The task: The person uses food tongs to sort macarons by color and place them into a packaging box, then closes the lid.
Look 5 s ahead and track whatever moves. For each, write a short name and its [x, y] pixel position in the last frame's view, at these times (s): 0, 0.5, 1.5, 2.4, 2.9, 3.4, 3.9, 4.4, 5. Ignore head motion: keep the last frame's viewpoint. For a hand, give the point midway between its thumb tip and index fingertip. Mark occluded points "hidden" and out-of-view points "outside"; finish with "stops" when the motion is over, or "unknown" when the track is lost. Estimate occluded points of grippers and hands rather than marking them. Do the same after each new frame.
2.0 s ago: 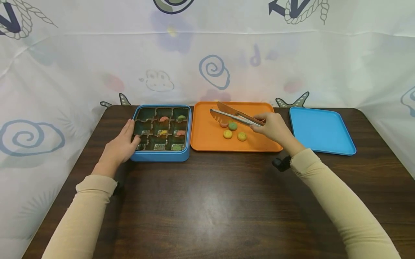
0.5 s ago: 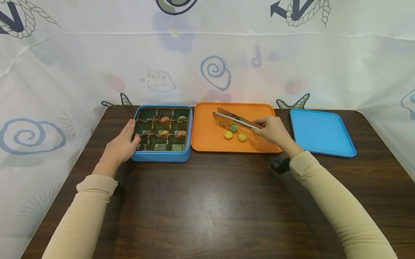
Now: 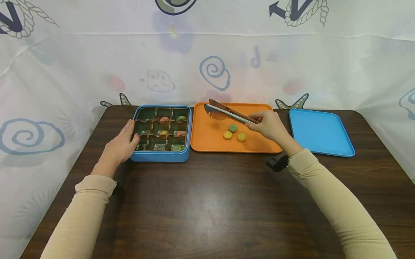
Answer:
metal food tongs: [233, 114] [210, 118] [174, 136] [174, 133] [199, 120] [238, 121] [255, 131] [261, 134] [262, 136]
right hand: [242, 122] [221, 125] [188, 142] [189, 139] [212, 129] [247, 129] [262, 136] [271, 140] [271, 142]

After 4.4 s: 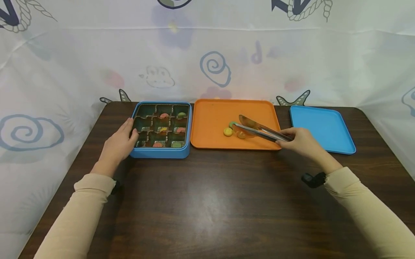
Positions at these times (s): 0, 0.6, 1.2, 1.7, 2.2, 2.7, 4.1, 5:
metal food tongs: [262, 131] [262, 133] [262, 133] [264, 127] [256, 114] [232, 102] [162, 106] [166, 104]
yellow macaron: [241, 134] [241, 134] [242, 133] [244, 129] [236, 114] [210, 101] hidden [148, 117]
right hand: [272, 137] [272, 139] [272, 140] [273, 135] [266, 122] [242, 110] [172, 114] [176, 112]

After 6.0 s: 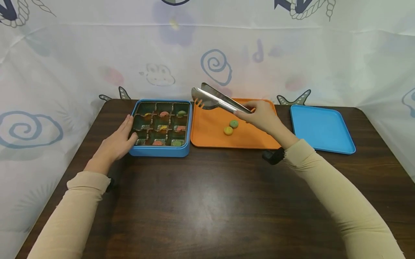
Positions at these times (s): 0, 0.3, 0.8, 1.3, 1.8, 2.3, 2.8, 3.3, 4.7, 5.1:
metal food tongs: [224, 101] [244, 110] [251, 119] [252, 123] [251, 123] [252, 123] [253, 122] [254, 118] [192, 105] [172, 110]
green macaron: [233, 124] [233, 124] [233, 124] [233, 124] [233, 124] [234, 123] [236, 122] [236, 117] [170, 103] hidden
right hand: [232, 112] [249, 119] [257, 126] [259, 131] [259, 132] [261, 131] [261, 131] [262, 127] [203, 115] [184, 119]

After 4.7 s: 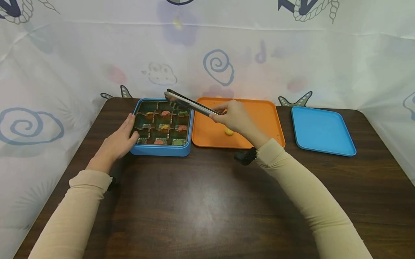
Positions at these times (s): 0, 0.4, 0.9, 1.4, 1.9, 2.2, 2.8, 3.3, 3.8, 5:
metal food tongs: [194, 105] [174, 110] [164, 113] [162, 116] [164, 116] [175, 116] [212, 118] [240, 124] [250, 129] [249, 131]
green macaron: [172, 102] hidden hidden hidden hidden hidden [147, 126] stops
right hand: [205, 114] [186, 119] [175, 121] [172, 124] [176, 123] [186, 124] [222, 126] [247, 133] [257, 137] [257, 140]

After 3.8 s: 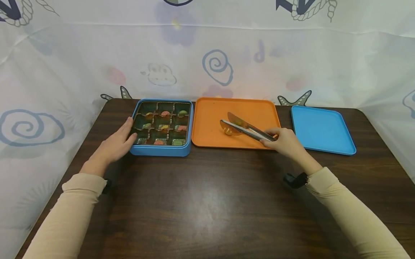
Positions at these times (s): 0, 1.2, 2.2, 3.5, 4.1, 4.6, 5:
metal food tongs: [249, 129] [248, 130] [237, 118] [167, 125] [157, 130] stops
yellow macaron: [228, 130] [230, 130] [218, 114] [144, 127] [137, 134] [141, 142] [141, 142]
right hand: [257, 137] [257, 140] [245, 127] [178, 132] [170, 137] stops

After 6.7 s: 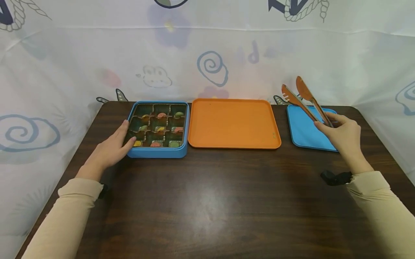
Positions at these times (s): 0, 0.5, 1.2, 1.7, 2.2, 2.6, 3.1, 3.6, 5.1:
metal food tongs: [310, 105] [349, 116] [367, 136] [367, 140] stops
right hand: [314, 117] [353, 127] [373, 146] [373, 149] [373, 152] [374, 153] [374, 153] [375, 144] [335, 150]

